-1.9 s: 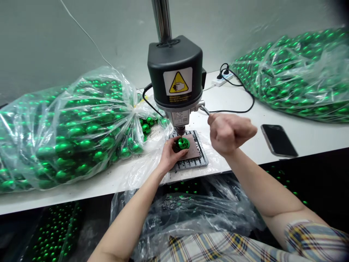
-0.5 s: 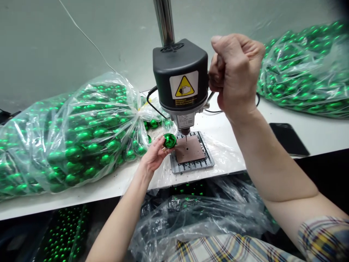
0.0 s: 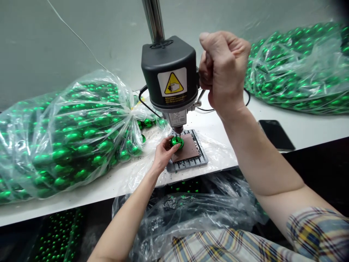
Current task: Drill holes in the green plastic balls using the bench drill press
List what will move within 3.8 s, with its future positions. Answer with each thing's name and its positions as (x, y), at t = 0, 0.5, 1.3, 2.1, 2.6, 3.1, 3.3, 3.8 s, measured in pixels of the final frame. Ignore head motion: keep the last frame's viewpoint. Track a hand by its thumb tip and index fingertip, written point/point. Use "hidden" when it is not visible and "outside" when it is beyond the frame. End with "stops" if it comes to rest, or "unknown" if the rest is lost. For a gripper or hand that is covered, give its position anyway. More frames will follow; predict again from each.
drill press feed lever: (203, 92) (203, 96) (203, 109) (203, 92) (202, 92) (202, 90) (202, 92) (204, 94)
green plastic ball: (177, 143) (182, 144) (182, 144) (180, 160) hidden hidden hidden hidden
green plastic ball: hidden hidden hidden hidden hidden (150, 126) (160, 140) (165, 151)
left hand: (180, 144)/(175, 137) (185, 148)/(179, 138) (186, 148)/(180, 138) (185, 167)/(179, 156) (150, 133)/(153, 129) (155, 130)/(151, 121) (159, 137)/(159, 132) (160, 145)/(167, 147)
right hand: (194, 28)/(214, 63) (200, 30)/(218, 77) (216, 102)/(226, 123) (197, 41)/(215, 61) (198, 41)/(214, 65) (199, 39)/(216, 64) (203, 40)/(214, 61) (200, 40)/(213, 60)

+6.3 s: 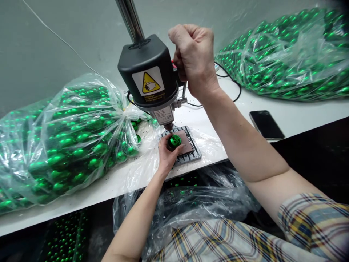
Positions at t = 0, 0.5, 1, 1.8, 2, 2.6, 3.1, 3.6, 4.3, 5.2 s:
drill press feed lever: (184, 87) (185, 92) (184, 104) (188, 108) (185, 93) (183, 89) (183, 89) (183, 89) (184, 89) (182, 96)
green plastic ball: hidden hidden hidden hidden hidden hidden (144, 129) (158, 139) (171, 140) (175, 141)
right hand: (170, 33)/(186, 51) (175, 37)/(192, 65) (190, 92)/(206, 115) (190, 116)/(205, 130) (174, 53)/(191, 77) (167, 40)/(189, 59) (167, 39)/(191, 60) (166, 34)/(189, 58) (173, 35)/(191, 56) (176, 48)/(197, 80)

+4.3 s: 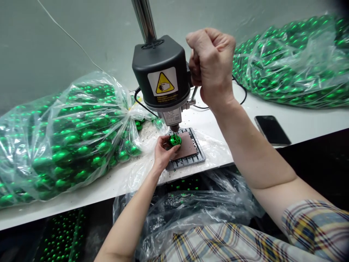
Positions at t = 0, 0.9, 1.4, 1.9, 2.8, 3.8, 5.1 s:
drill press feed lever: (195, 91) (194, 98) (196, 108) (195, 104) (193, 90) stops
green plastic ball: hidden hidden hidden hidden (158, 123) (173, 144) (179, 143)
left hand: (180, 146)/(170, 138) (185, 146)/(176, 138) (185, 146)/(176, 138) (185, 145)/(176, 138) (162, 128)/(160, 122) (178, 146)/(169, 138) (185, 146)/(176, 137)
right hand: (188, 36)/(206, 57) (193, 49)/(211, 82) (206, 107)/(218, 126) (203, 84)/(218, 113) (186, 40)/(207, 68) (185, 35)/(207, 64) (187, 36)/(205, 60)

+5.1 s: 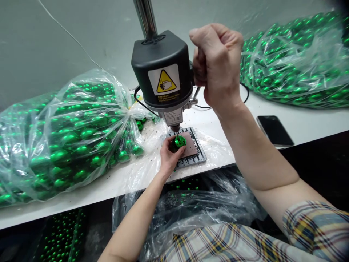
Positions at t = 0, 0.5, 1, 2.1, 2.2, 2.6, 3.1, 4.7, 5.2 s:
drill press feed lever: (197, 90) (197, 105) (198, 104) (196, 88) (196, 89) (197, 90) (198, 91) (199, 107) (199, 110)
green plastic ball: hidden hidden hidden (143, 120) (145, 123) (158, 141) (173, 140) (180, 142) (180, 143)
left hand: (186, 146)/(176, 137) (185, 146)/(177, 137) (186, 146)/(177, 137) (145, 130)/(147, 124) (149, 128)/(148, 121) (154, 138)/(153, 136) (178, 144)/(167, 138) (186, 146)/(177, 138) (186, 146)/(176, 139)
right hand: (191, 30)/(209, 57) (207, 93)/(224, 119) (205, 87)/(220, 116) (188, 33)/(209, 63) (186, 30)/(209, 62) (192, 30)/(210, 59) (191, 28)/(210, 58) (206, 114)/(220, 130) (205, 125)/(219, 137)

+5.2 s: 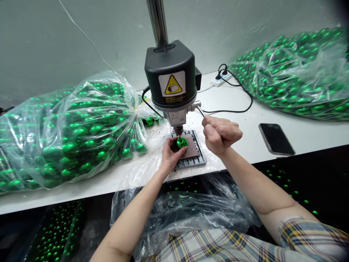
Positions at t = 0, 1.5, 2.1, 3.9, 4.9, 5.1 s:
drill press feed lever: (202, 112) (201, 95) (202, 95) hidden (198, 93) (199, 93)
green plastic ball: hidden (158, 135) (177, 142) (182, 143) hidden hidden
left hand: (188, 147)/(179, 139) (157, 133)/(155, 129) (181, 146)/(173, 138) (188, 147)/(179, 140) (166, 122)/(164, 115) (160, 129)/(155, 122)
right hand: (206, 126)/(219, 138) (199, 44)/(214, 72) (199, 42)/(215, 68) unknown

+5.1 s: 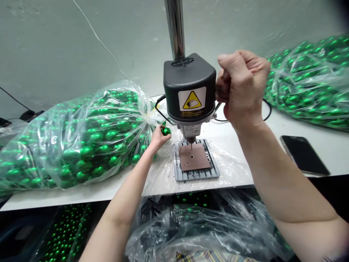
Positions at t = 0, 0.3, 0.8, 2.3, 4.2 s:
drill press feed lever: (218, 106) (219, 107) (220, 106) (219, 123) (218, 106)
green plastic ball: (165, 131) (168, 149) (186, 153) (193, 153) hidden
left hand: (171, 137)/(166, 128) (166, 148)/(164, 143) (190, 155)/(184, 145) (199, 158)/(191, 147) (173, 129)/(170, 127)
right hand: (214, 53)/(235, 81) (219, 57)/(232, 82) (219, 53)/(237, 76) (233, 128)/(243, 145) (217, 52)/(235, 81)

